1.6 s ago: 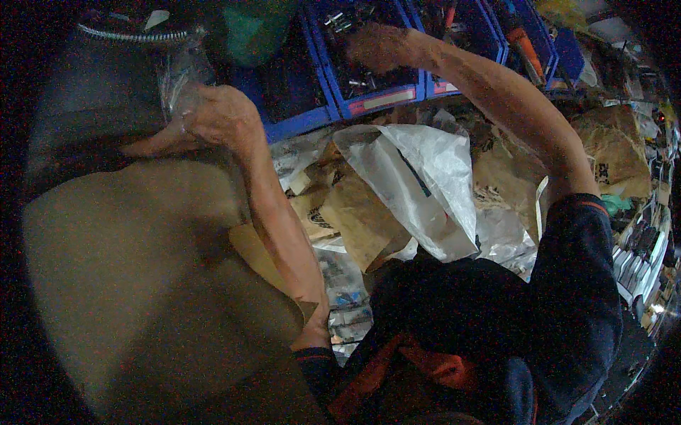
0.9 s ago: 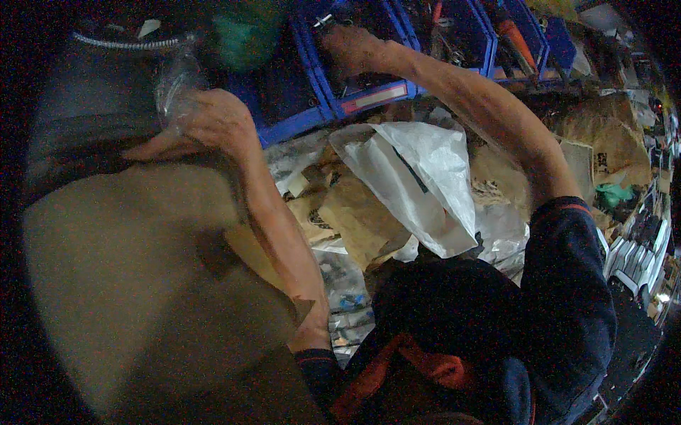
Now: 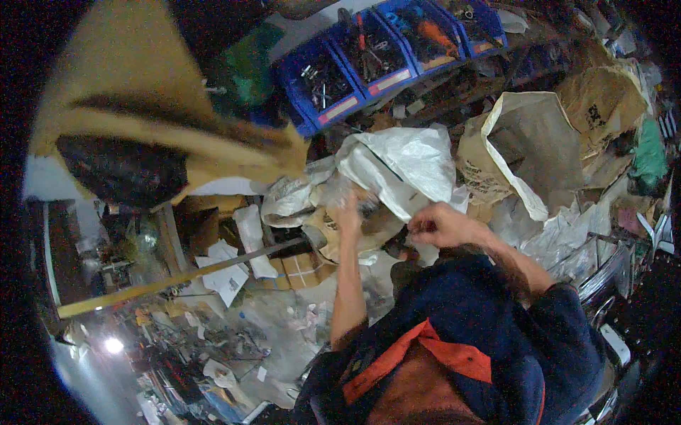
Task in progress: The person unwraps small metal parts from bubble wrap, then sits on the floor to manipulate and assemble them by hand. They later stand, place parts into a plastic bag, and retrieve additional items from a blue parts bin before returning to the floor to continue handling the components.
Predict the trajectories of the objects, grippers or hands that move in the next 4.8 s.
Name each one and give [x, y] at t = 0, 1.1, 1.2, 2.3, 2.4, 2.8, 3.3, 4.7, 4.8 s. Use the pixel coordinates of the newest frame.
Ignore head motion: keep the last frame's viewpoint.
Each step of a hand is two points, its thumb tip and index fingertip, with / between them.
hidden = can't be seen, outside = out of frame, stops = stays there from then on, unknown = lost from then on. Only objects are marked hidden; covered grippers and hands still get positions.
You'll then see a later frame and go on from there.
small clear plastic bag of hardware: [347, 198] [321, 316] [317, 317] [236, 370] [221, 376] [202, 364] [198, 362] [224, 413] [222, 413]
left hand: [350, 192]/[358, 192] [334, 312]/[333, 306] [327, 318]/[325, 312] [242, 370]/[243, 370] [222, 374]/[221, 374] [198, 369]/[195, 366] [198, 364]/[196, 362] [227, 412]/[226, 412] [225, 412]/[223, 412]
right hand: [417, 241]/[413, 230] [324, 314]/[307, 316] [315, 317]/[308, 316] [235, 371]/[238, 368] [221, 372]/[225, 372] [206, 360]/[206, 362] [197, 359]/[196, 360] [221, 414]/[220, 412] [219, 413]/[219, 412]

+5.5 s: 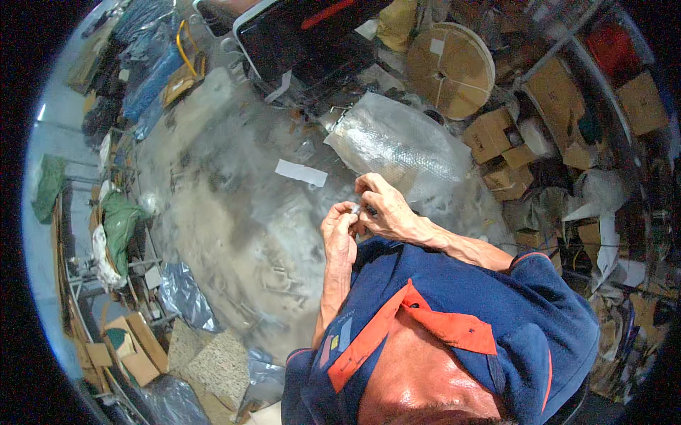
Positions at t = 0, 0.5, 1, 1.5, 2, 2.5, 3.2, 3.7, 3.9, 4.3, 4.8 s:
small clear plastic bag of hardware: [360, 210] [347, 209] [347, 207] [385, 203] [461, 182] [470, 204] hidden hidden hidden hidden hidden
large part in bubble wrap sleeve: [399, 143] [399, 143] [399, 143] [399, 143] [399, 143] [399, 143] [387, 143] [376, 139] [382, 145] [385, 166] [395, 162]
left hand: [354, 214]/[353, 205] [343, 214]/[347, 207] [343, 206]/[346, 198] [381, 208]/[382, 206] [438, 171]/[439, 168] [439, 174]/[435, 170] [442, 173]/[439, 174] [430, 174]/[427, 172] [433, 181]/[430, 176] [385, 171]/[383, 173] [373, 179]/[366, 181]
right hand: [362, 214]/[369, 205] [352, 210]/[356, 202] [348, 212]/[354, 206] [390, 194]/[390, 196] [473, 183]/[468, 185] [479, 194]/[476, 195] [422, 174]/[418, 172] [435, 190]/[433, 188] [454, 204]/[453, 201] [428, 188]/[438, 172] [466, 170]/[468, 164]

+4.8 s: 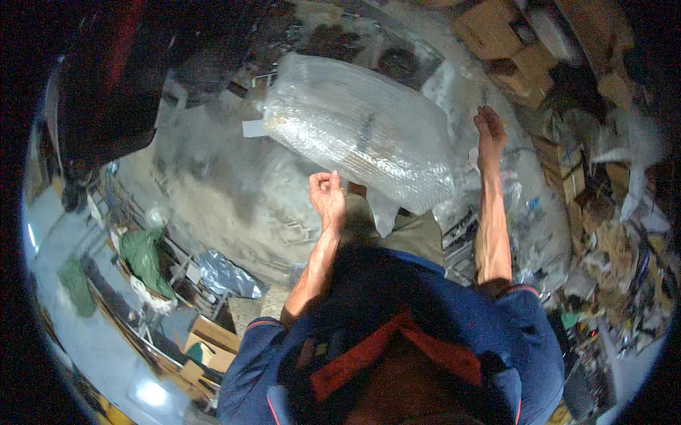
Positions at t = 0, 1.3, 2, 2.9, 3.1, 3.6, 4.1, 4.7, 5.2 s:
large part in bubble wrap sleeve: [360, 133] [370, 129] [351, 127] [347, 137] [344, 141] [348, 147] [345, 164] [331, 223] [364, 216]
left hand: [337, 172]/[329, 175] [296, 124]/[301, 129] [305, 142]/[313, 142] [292, 147]/[313, 139] [291, 146]/[305, 146] [306, 139]/[310, 139] [297, 148]/[305, 145] [300, 197]/[309, 195] [332, 195]/[345, 194]
right hand: [466, 122]/[469, 109] [313, 146]/[303, 127] [328, 155]/[322, 145] [317, 171]/[314, 163] [314, 179]/[312, 170] [317, 167]/[312, 153] [353, 158]/[368, 130] [358, 241]/[358, 237] [341, 85]/[338, 73]

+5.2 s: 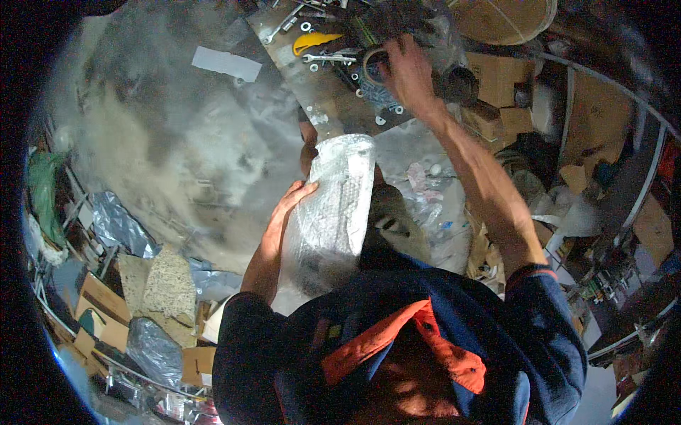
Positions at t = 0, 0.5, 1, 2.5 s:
large part in bubble wrap sleeve: [332, 212] [331, 216] [324, 219] [342, 222]
left hand: [314, 183]/[322, 182] [316, 181]/[327, 181] [323, 191]/[329, 175] [318, 158]/[322, 153]
right hand: [386, 65]/[393, 52] [347, 172]/[381, 150] [347, 165]/[375, 147] [348, 188]/[364, 172]

